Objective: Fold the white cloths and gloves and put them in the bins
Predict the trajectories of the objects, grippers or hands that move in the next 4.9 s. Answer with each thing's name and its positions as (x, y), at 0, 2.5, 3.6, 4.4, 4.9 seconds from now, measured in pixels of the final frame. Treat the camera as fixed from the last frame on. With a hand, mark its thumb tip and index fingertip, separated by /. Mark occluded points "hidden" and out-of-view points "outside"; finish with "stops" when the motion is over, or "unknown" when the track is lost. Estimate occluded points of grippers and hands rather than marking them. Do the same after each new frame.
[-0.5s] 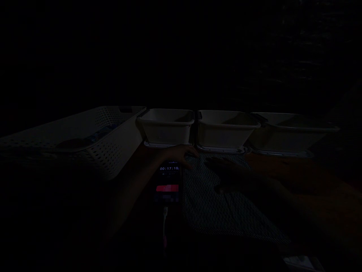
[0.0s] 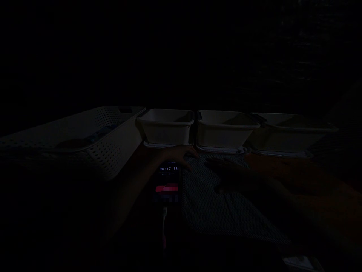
left hand: (191, 171)/(200, 158) (193, 175)/(204, 163) (190, 158)/(192, 155) (189, 160)/(193, 155) (187, 160)/(192, 154)
right hand: (221, 193)/(209, 164) (241, 159)/(230, 157) (239, 162)/(233, 156) (216, 167)/(209, 159) (205, 168)/(198, 164)

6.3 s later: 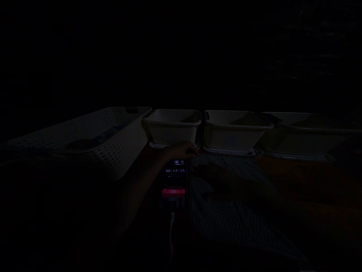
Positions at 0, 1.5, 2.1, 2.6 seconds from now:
right hand: (210, 200)/(195, 171) (206, 207)/(196, 201) (215, 216)/(199, 213) (214, 232)/(197, 226)

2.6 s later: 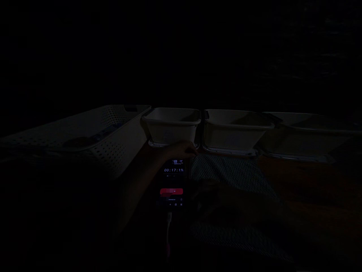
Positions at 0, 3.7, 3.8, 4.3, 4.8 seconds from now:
left hand: (195, 157)/(199, 156) (197, 166)/(202, 159) stops

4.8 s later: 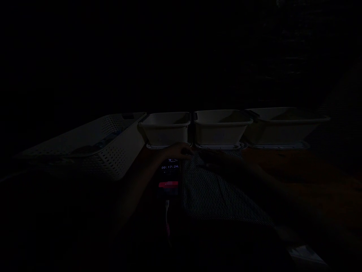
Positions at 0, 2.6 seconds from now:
right hand: (208, 166)/(202, 153) (227, 154)/(225, 153)

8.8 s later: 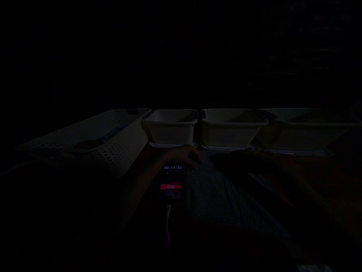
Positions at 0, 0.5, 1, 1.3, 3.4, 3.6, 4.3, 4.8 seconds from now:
left hand: (196, 169)/(202, 165) (196, 169)/(203, 165) (196, 169)/(202, 164) (196, 169)/(203, 164) (195, 158)/(201, 154) (195, 158)/(199, 155) (195, 158)/(197, 155) (195, 158)/(201, 153)

